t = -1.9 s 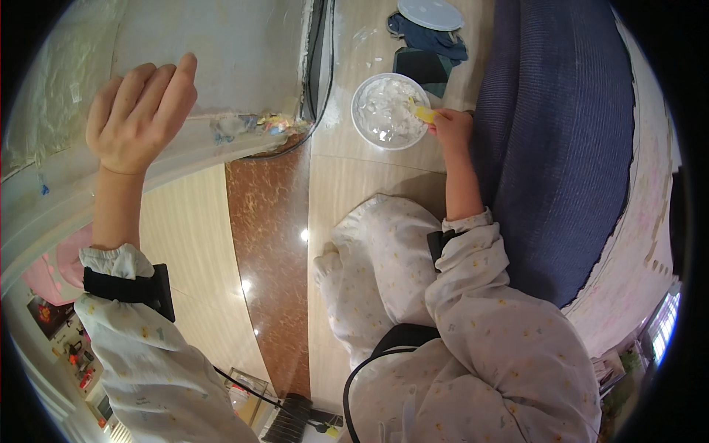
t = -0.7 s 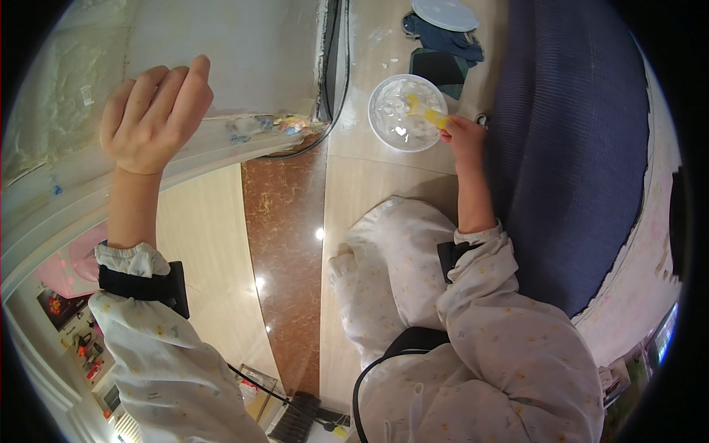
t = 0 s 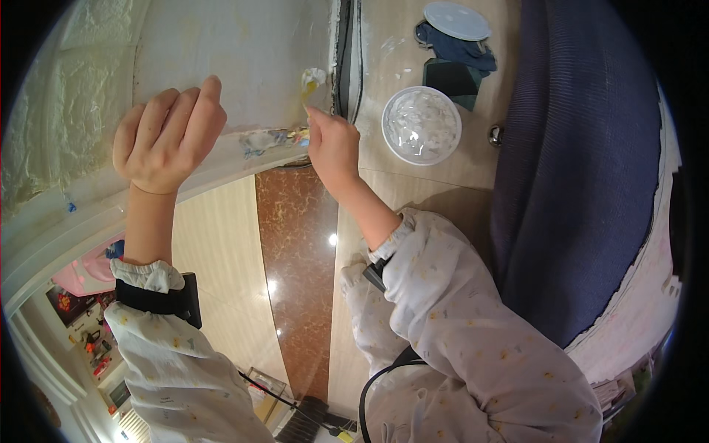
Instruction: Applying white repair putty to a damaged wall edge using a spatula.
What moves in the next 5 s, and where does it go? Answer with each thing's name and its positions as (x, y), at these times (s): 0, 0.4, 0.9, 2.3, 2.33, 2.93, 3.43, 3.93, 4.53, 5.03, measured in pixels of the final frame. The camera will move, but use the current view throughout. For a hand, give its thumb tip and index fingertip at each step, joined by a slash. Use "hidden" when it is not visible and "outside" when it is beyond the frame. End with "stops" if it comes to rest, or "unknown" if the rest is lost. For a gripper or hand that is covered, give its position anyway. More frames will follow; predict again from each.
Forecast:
yellow plastic spatula: (307, 95) (355, 95) (345, 101) (332, 86) (330, 86) (341, 85) (339, 93) (358, 88) (367, 20) (343, 17)
left hand: (191, 92)/(209, 81) (188, 95)/(206, 84) (187, 94)/(207, 81) (186, 95)/(208, 83) (186, 95)/(208, 83) (190, 90)/(211, 76) (189, 91)/(211, 75) (188, 95)/(209, 81) (199, 107)/(213, 85) (191, 114)/(209, 92)
right hand: (318, 122)/(311, 109) (358, 115)/(357, 99) (351, 127)/(347, 112) (351, 92)/(348, 82) (348, 91)/(344, 82) (362, 91)/(359, 83) (358, 93)/(350, 86) (379, 93)/(374, 83) (381, 31)/(379, 23) (356, 29)/(350, 19)

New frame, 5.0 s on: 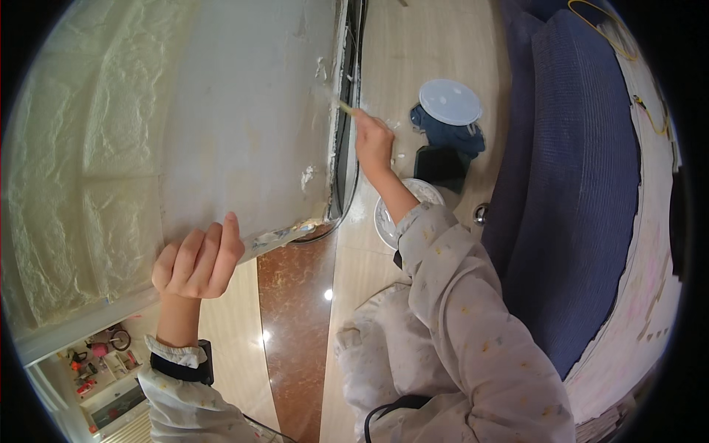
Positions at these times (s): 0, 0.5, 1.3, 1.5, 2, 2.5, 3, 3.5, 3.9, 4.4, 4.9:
yellow plastic spatula: (345, 107) (316, 112) (345, 98) (334, 67) (363, 68) (337, 85) (349, 73) (353, 104) (327, 100) (361, 135) (327, 147)
left hand: (215, 236)/(228, 215) (216, 236)/(227, 217) (212, 234)/(222, 212) (218, 236)/(229, 214) (215, 232)/(228, 212) (212, 233)/(228, 216) (214, 235)/(226, 212) (207, 232)/(224, 211) (215, 237)/(226, 215) (205, 225)/(222, 204) (210, 232)/(227, 212)
right hand: (356, 119)/(351, 109) (331, 131)/(325, 120) (353, 120)/(350, 109) (347, 76)/(347, 68) (374, 83)/(373, 74) (356, 90)/(352, 83) (371, 81)/(366, 73) (370, 126)/(367, 113) (341, 117)/(335, 108) (372, 157)/(371, 145) (340, 165)/(335, 156)

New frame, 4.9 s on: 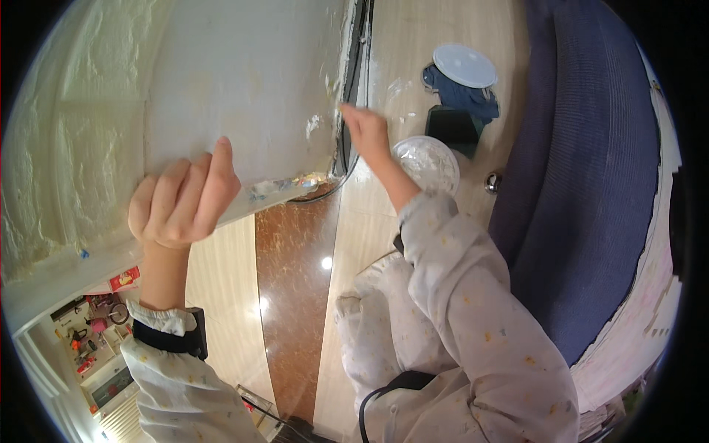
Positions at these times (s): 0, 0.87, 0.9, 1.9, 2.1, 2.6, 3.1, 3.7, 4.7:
yellow plastic spatula: (333, 97) (329, 173) (341, 165) (323, 153) (361, 127) (337, 129) (354, 119) outside (319, 62)
left hand: (199, 167)/(219, 144) (199, 135)/(215, 128) (198, 134)/(215, 126) (200, 138)/(214, 138) (205, 135)/(220, 127) (202, 137)/(218, 129) (205, 142)/(216, 137) (207, 171)/(219, 149) (200, 167)/(215, 145)
right hand: (348, 116)/(342, 107) (348, 191)/(345, 178) (356, 187)/(354, 174) (346, 160)/(341, 148) (378, 135)/(374, 126) (350, 128)/(346, 120) (376, 126)/(371, 115) (361, 6)/outside (341, 85)/(332, 74)

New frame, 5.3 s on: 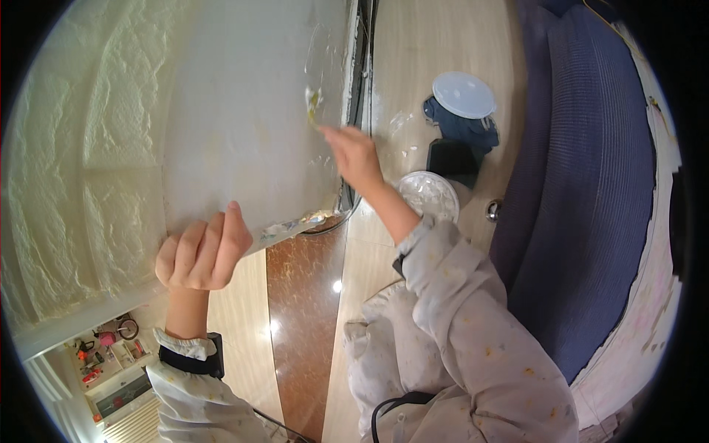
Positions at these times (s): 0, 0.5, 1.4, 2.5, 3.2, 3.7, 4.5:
yellow plastic spatula: (314, 115) (348, 39) (337, 78) (318, 220) (342, 216) (329, 199) (333, 203)
left hand: (218, 221)/(230, 205) (218, 222)/(229, 205) (223, 212)/(236, 200) (216, 211)/(230, 199) (213, 205)/(227, 200) stops
right hand: (335, 140)/(324, 128) (357, 51)/(356, 44) (352, 100)/(348, 85) (342, 241)/(332, 229) (359, 235)/(353, 222) (342, 218)/(332, 204) (349, 223)/(341, 212)

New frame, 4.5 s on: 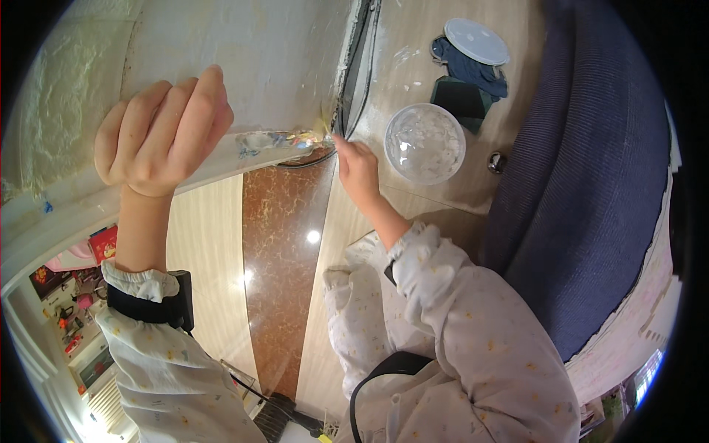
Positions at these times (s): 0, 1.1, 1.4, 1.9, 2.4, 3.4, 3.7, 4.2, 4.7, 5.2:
yellow plastic spatula: (327, 127) (346, 69) (303, 136) (335, 90) (353, 94) (362, 85) (354, 112) (361, 129) (352, 130) (363, 115)
left hand: (192, 81)/(212, 68) (196, 75)/(215, 65) (190, 79)/(210, 75) (198, 75)/(218, 63) (191, 75)/(206, 68) (199, 70)/(215, 61) stops
right hand: (343, 151)/(335, 137) (356, 92)/(355, 73) (320, 160)/(314, 143) (346, 117)/(338, 99) (366, 123)/(365, 105) (373, 98)/(369, 91) (365, 128)/(361, 119) (379, 149)/(374, 139) (362, 148)/(361, 137) (375, 134)/(371, 125)

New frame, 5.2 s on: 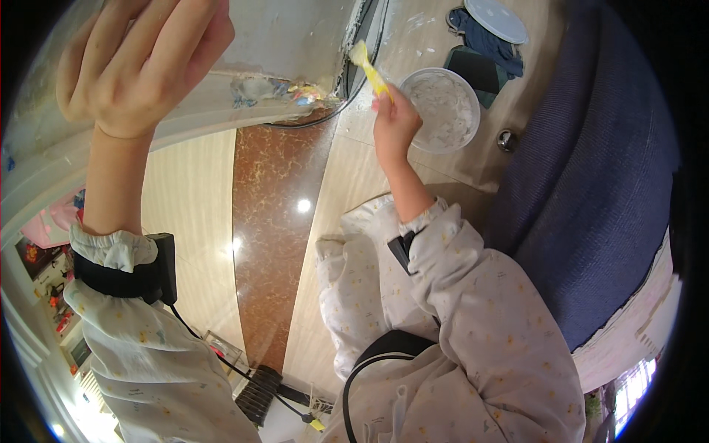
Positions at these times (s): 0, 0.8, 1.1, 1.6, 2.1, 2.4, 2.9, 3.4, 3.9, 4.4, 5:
yellow plastic spatula: (372, 74) (372, 57) (335, 98) (358, 1) (366, 81) (352, 69) (366, 45) (361, 83) (334, 108) (336, 67) (346, 61)
left hand: outside outside outside (191, 7)/outside outside (192, 5)/outside outside outside outside outside outside
right hand: (384, 95)/(380, 86) (381, 82)/(380, 73) (350, 131)/(342, 112) (367, 30)/(362, 19) (378, 118)/(379, 98) (365, 99)/(362, 82) (378, 67)/(379, 55) (377, 120)/(375, 100) (349, 144)/(346, 125) (340, 99)/(339, 81) (353, 87)/(353, 71)

